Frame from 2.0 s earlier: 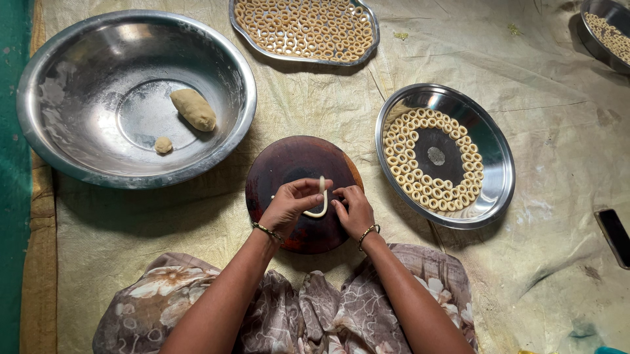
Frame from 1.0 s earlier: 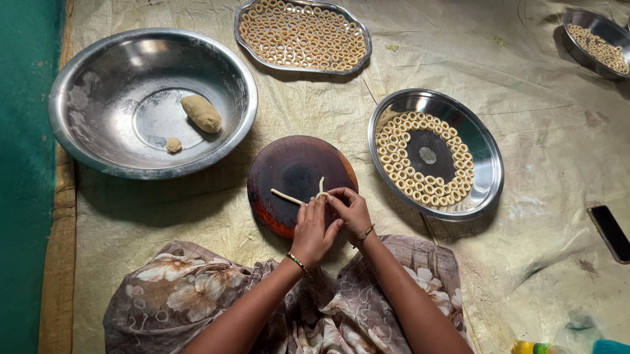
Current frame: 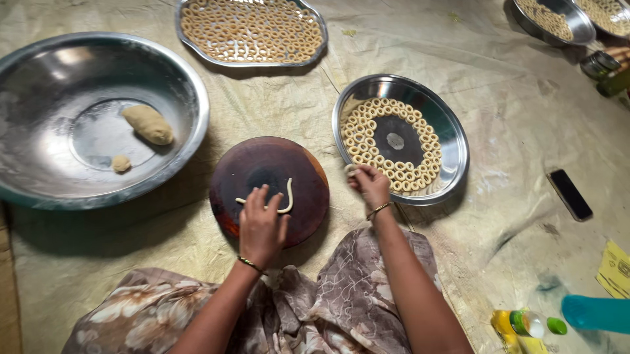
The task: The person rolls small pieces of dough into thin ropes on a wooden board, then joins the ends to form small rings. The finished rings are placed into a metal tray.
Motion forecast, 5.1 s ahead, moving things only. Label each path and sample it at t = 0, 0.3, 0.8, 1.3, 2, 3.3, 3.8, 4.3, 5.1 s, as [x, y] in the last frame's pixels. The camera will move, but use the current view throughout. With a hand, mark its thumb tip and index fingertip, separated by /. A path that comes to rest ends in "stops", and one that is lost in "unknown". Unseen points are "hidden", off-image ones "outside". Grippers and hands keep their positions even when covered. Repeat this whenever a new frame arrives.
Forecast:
thin dough rope: [282, 210] [286, 214] [283, 214] [283, 214] [283, 214] [283, 214] [283, 210] [291, 194] [284, 180]
small dough ring: [350, 171] [405, 160] [434, 157] [433, 150] hidden hidden hidden hidden hidden
left hand: [286, 216]/[278, 195] [283, 211]/[278, 191] [283, 210]/[279, 191] [285, 210]/[283, 194] [285, 209]/[283, 195] [218, 170]/[220, 164] [275, 195]/[277, 186] [295, 200]/[294, 195] [286, 186]/[285, 182]
right hand: [357, 170]/[356, 167] [411, 160]/[413, 157] [435, 159]/[436, 158] [429, 154]/[430, 152] [432, 164]/[430, 156] [309, 175]/[287, 169] [304, 187]/[299, 184] [314, 182]/[309, 175] [306, 188]/[302, 182]

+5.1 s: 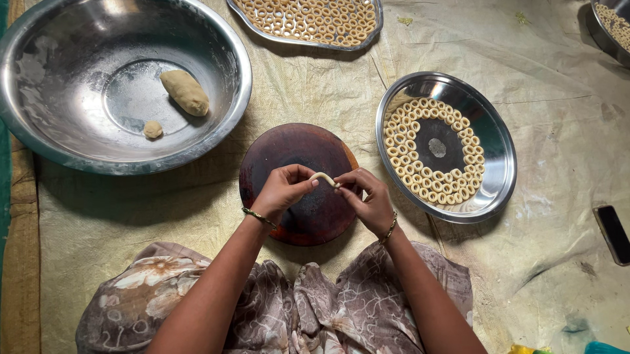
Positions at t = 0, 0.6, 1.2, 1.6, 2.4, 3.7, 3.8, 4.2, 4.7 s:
thin dough rope: [317, 177] [315, 200] [325, 190] [324, 183] [323, 180] [287, 216] [290, 206] [299, 170] [273, 197]
small dough ring: hidden hidden hidden hidden hidden [323, 201] [325, 206] [326, 191] [324, 186]
left hand: [317, 183]/[317, 179] [323, 191]/[324, 188] [323, 192]/[327, 194] [321, 184]/[325, 186] [323, 180]/[327, 180] [318, 197]/[316, 201] [316, 197]/[313, 201] [308, 180]/[302, 168] [321, 187]/[320, 181]
right hand: [339, 189]/[336, 183] [338, 186]/[339, 182] [360, 173]/[359, 164] [362, 173]/[365, 165] [327, 186]/[329, 180] [321, 201]/[318, 196] [322, 201]/[319, 196] [332, 188]/[326, 181] [326, 191]/[324, 180]

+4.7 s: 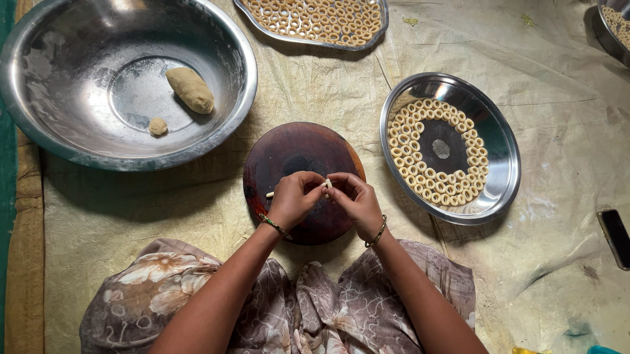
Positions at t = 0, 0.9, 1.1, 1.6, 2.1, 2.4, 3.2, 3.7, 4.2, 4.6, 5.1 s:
small dough ring: [328, 186] [326, 187] [329, 187] [327, 191] [329, 197] [326, 197] [294, 198] [284, 212] [276, 217] [285, 228] [274, 217]
left hand: [325, 186]/[324, 181] [324, 179]/[326, 178] [327, 183]/[329, 182] [324, 182]/[327, 184] [328, 189]/[331, 192] [328, 194]/[327, 196] [284, 197]/[291, 196] [280, 218]/[285, 213] [276, 221]/[279, 220] [278, 226]/[284, 225] [270, 211]/[276, 218]
right hand: [330, 190]/[328, 180] [332, 187]/[329, 183] [332, 186]/[334, 178] [332, 188]/[335, 172] [335, 191]/[335, 181] [337, 190]/[335, 180] [336, 211]/[338, 198] [340, 209]/[340, 201] [293, 296]/[290, 289] [294, 303]/[291, 295] [282, 301]/[284, 294]

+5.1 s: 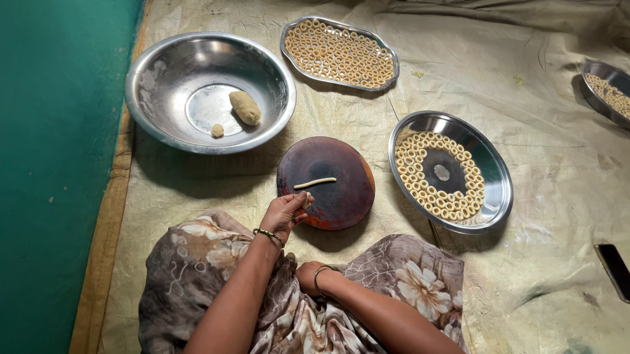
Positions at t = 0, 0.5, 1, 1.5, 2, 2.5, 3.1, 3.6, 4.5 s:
small dough ring: [307, 197] [311, 192] [311, 192] [325, 208] [325, 212] [320, 212] [321, 206] [319, 202] [326, 209]
left hand: [304, 191]/[308, 199] [310, 195]/[311, 193] [312, 194]/[311, 196] [325, 211]/[320, 210] [322, 208]/[323, 213] [318, 205]/[321, 212] [321, 207]/[322, 209] [314, 199]/[318, 201] [320, 208]/[323, 213]
right hand: [305, 287]/[306, 284] [303, 290]/[306, 284] [317, 233]/[315, 230] [329, 210]/[326, 203] [327, 216]/[328, 211] [321, 218]/[321, 207] [325, 205]/[324, 204] [330, 204]/[327, 198] [331, 207]/[330, 203]

